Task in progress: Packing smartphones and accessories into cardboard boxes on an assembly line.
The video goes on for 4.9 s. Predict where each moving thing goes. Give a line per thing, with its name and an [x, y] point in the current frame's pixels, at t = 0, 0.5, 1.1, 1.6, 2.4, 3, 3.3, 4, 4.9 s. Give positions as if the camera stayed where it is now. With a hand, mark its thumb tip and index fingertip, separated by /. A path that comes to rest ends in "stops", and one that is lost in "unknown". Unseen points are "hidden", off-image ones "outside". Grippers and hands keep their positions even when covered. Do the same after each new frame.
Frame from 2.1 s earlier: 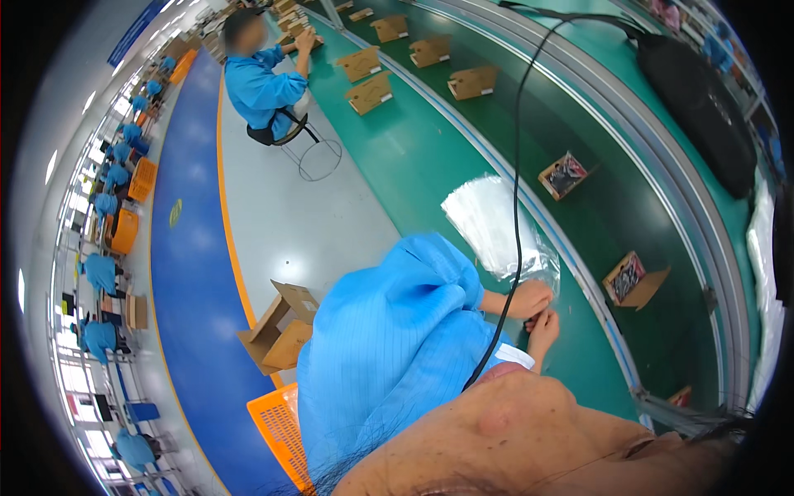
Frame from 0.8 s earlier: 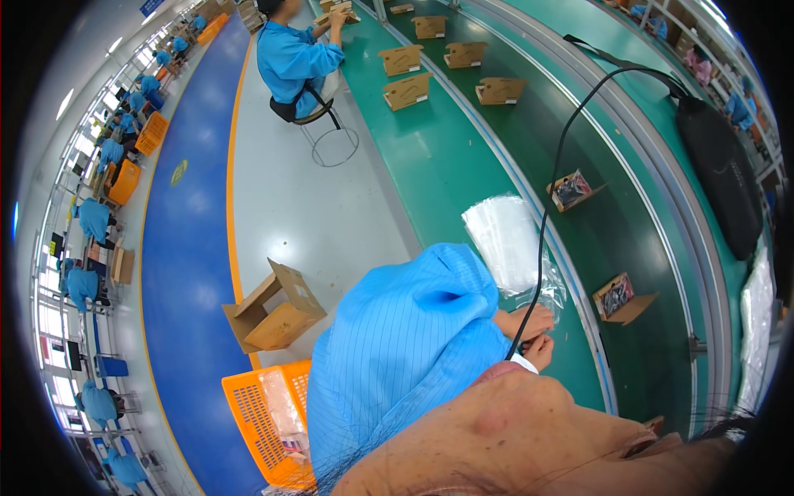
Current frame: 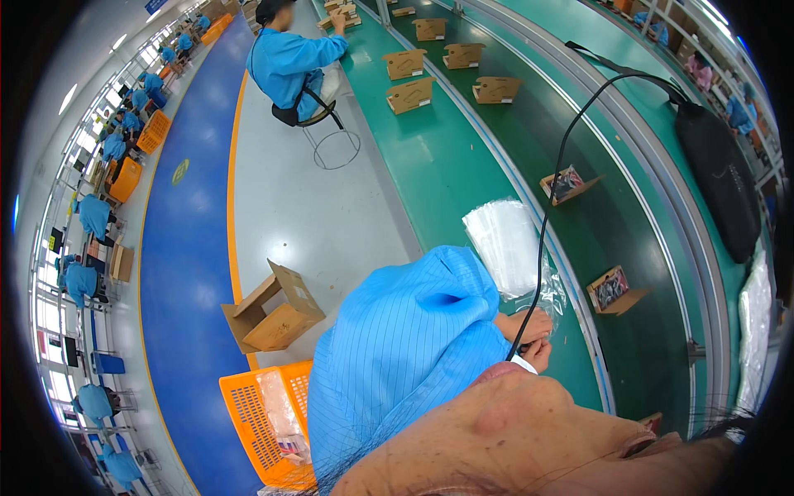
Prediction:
brown cardboard box: [651, 423] [651, 423] [651, 423] [651, 423] [646, 424] [595, 411] [576, 397] [584, 435] [584, 435]
red smartphone: hidden hidden [647, 430] [647, 430] [652, 419] hidden hidden [584, 396] [566, 381]
clear plastic bag: [548, 298] [552, 308] [556, 314] [555, 322] [553, 329] [555, 333] [556, 337] [559, 339] [564, 332]
left hand: [546, 336]/[545, 333] [550, 345]/[549, 342] [552, 354]/[552, 349] [548, 357]/[549, 353] [545, 353]/[548, 350] [546, 351]/[555, 348] [550, 351]/[556, 350] [551, 357]/[555, 356] [560, 349]/[563, 348]
right hand: [541, 339]/[536, 340] [545, 347]/[540, 349] [548, 355]/[544, 355] [547, 360]/[547, 357] [632, 428]/[627, 446] [584, 430]/[597, 426] [556, 415]/[570, 405] [556, 391]/[579, 394] [541, 384]/[540, 392]

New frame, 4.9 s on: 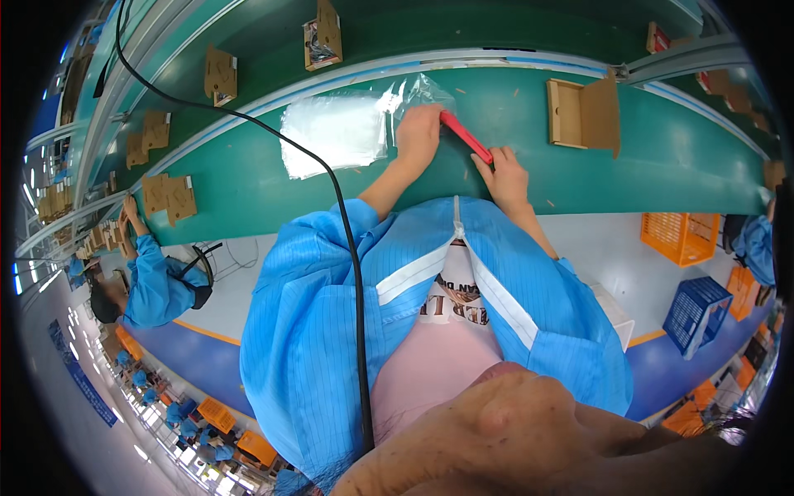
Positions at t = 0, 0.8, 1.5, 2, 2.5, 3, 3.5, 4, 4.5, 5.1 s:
brown cardboard box: [582, 114] [582, 114] [549, 113] [512, 104] [512, 101] [515, 39] [472, 1] stops
red smartphone: [466, 136] [499, 117] [527, 88] [501, 94] [504, 101] [511, 40] [467, 4] stops
clear plastic bag: [418, 103] [494, 113] [527, 90] [498, 94] [502, 102] [509, 41] [467, 4] stops
brown cardboard box: [658, 38] [658, 38] [658, 38] [658, 38] [658, 38] [658, 38] [658, 38] [626, 25] [546, 99] [603, 105]
red smartphone: [658, 40] [658, 40] [658, 40] [658, 40] [658, 40] [658, 40] [658, 40] [615, 24] [582, 56] [526, 113]
left hand: [438, 114]/[439, 109] [470, 133]/[466, 130] [501, 94]/[510, 79] [493, 109]/[481, 98] [495, 113]/[505, 95] [464, 106]/[462, 88] [469, 118]/[468, 98] [471, 118]/[471, 98] [471, 116]/[472, 96] [463, 121]/[456, 109]
right hand: [476, 155]/[490, 156] [497, 144]/[495, 139] [562, 131]/[558, 135] [524, 127]/[525, 129] [526, 125]/[528, 128] [529, 56]/[531, 58] [612, 45]/[641, 59] [625, 49]/[623, 54] [576, 133]/[576, 127] [596, 152]/[602, 163]

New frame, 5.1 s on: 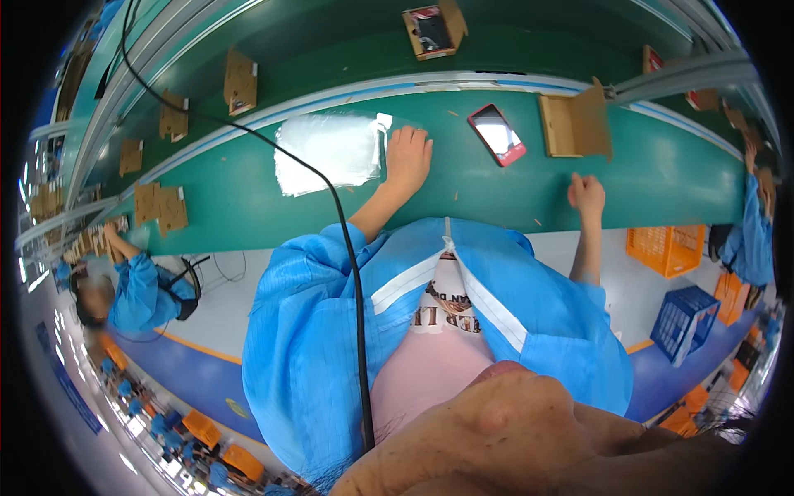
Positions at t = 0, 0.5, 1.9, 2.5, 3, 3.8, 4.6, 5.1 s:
brown cardboard box: [574, 123] [574, 123] [574, 123] [574, 123] [533, 115] [460, 119] [425, 22] [425, 22]
red smartphone: [496, 135] [494, 137] [452, 140] [451, 134] [476, 102] [453, 122] [424, 22] [424, 22]
clear plastic bag: [395, 139] [400, 138] [449, 138] [451, 137] [475, 102] [453, 122] [424, 22] [424, 22]
brown cardboard box: [653, 61] [653, 61] [653, 61] [653, 61] [653, 61] [653, 61] [653, 61] [607, 50]
red smartphone: [653, 61] [653, 61] [653, 61] [653, 61] [653, 61] [653, 61] [653, 61] [599, 47]
left hand: [434, 145]/[427, 134] [415, 149]/[407, 147] [470, 169]/[475, 161] [446, 134]/[452, 139] [468, 109]/[474, 91] [459, 134]/[465, 109] [461, 128]/[458, 105] [466, 136]/[462, 112]
right hand: [569, 169]/[576, 180] [488, 135]/[495, 98] [496, 157]/[477, 160] [484, 175]/[478, 176] [548, 138]/[546, 149] [483, 142]/[486, 142] [516, 59]/[531, 57] [605, 64]/[612, 74]

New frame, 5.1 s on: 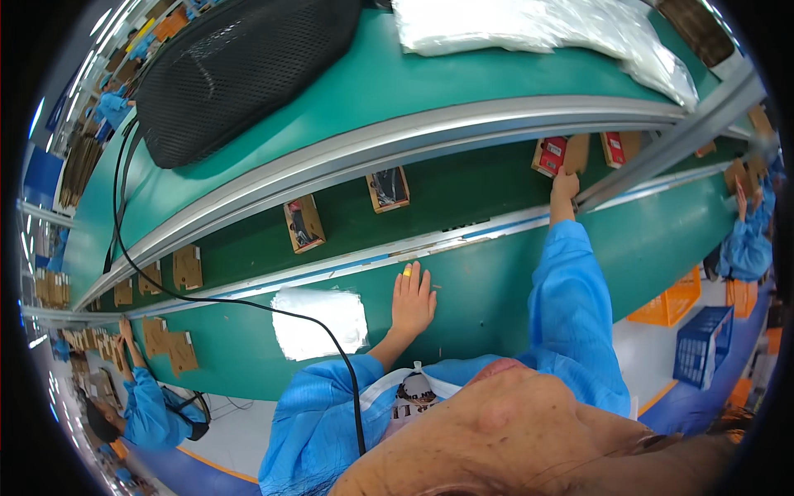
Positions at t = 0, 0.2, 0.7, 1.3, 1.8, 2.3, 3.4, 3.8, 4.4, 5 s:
brown cardboard box: [560, 155] [544, 164] [490, 287] [543, 259] [543, 259] [543, 259] [543, 259] [543, 259] [471, 282] [446, 286]
red smartphone: [551, 155] [540, 164] [518, 215] [487, 277] [480, 281] [468, 291] [441, 314] [424, 296] [460, 271] [440, 281]
clear plastic bag: hidden hidden hidden [349, 308] [401, 296] [395, 298] [437, 313] [426, 299] [461, 267] [440, 280]
left hand: [435, 294]/[428, 272] [435, 294]/[429, 271] [440, 288]/[435, 268] [404, 324]/[379, 306] [423, 325]/[417, 314] [410, 315]/[409, 313] [452, 358]/[455, 352] [419, 302]/[423, 300] [448, 289]/[450, 275] [438, 295]/[429, 276]
right hand: [561, 164]/[570, 171] [555, 174]/[559, 179] [516, 296]/[503, 280] [546, 312]/[547, 324] [468, 280]/[481, 246] [483, 298]/[483, 299] [454, 323]/[445, 321] [474, 330]/[468, 326] [488, 293]/[490, 296] [467, 302]/[470, 300]

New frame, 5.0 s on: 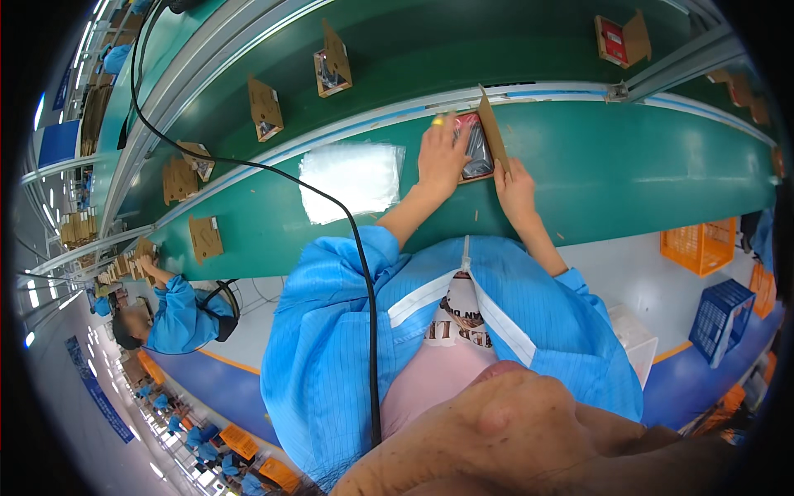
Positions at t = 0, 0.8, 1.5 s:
brown cardboard box: [476, 144] [438, 45] [438, 45]
red smartphone: [471, 145] [436, 48] [436, 48]
clear plastic bag: [471, 145] [436, 48] [436, 48]
brown cardboard box with red smartphone: [620, 40] [620, 40] [603, 37]
right hand: [498, 164]/[502, 163] [514, 64]/[528, 58] [611, 71]/[611, 73]

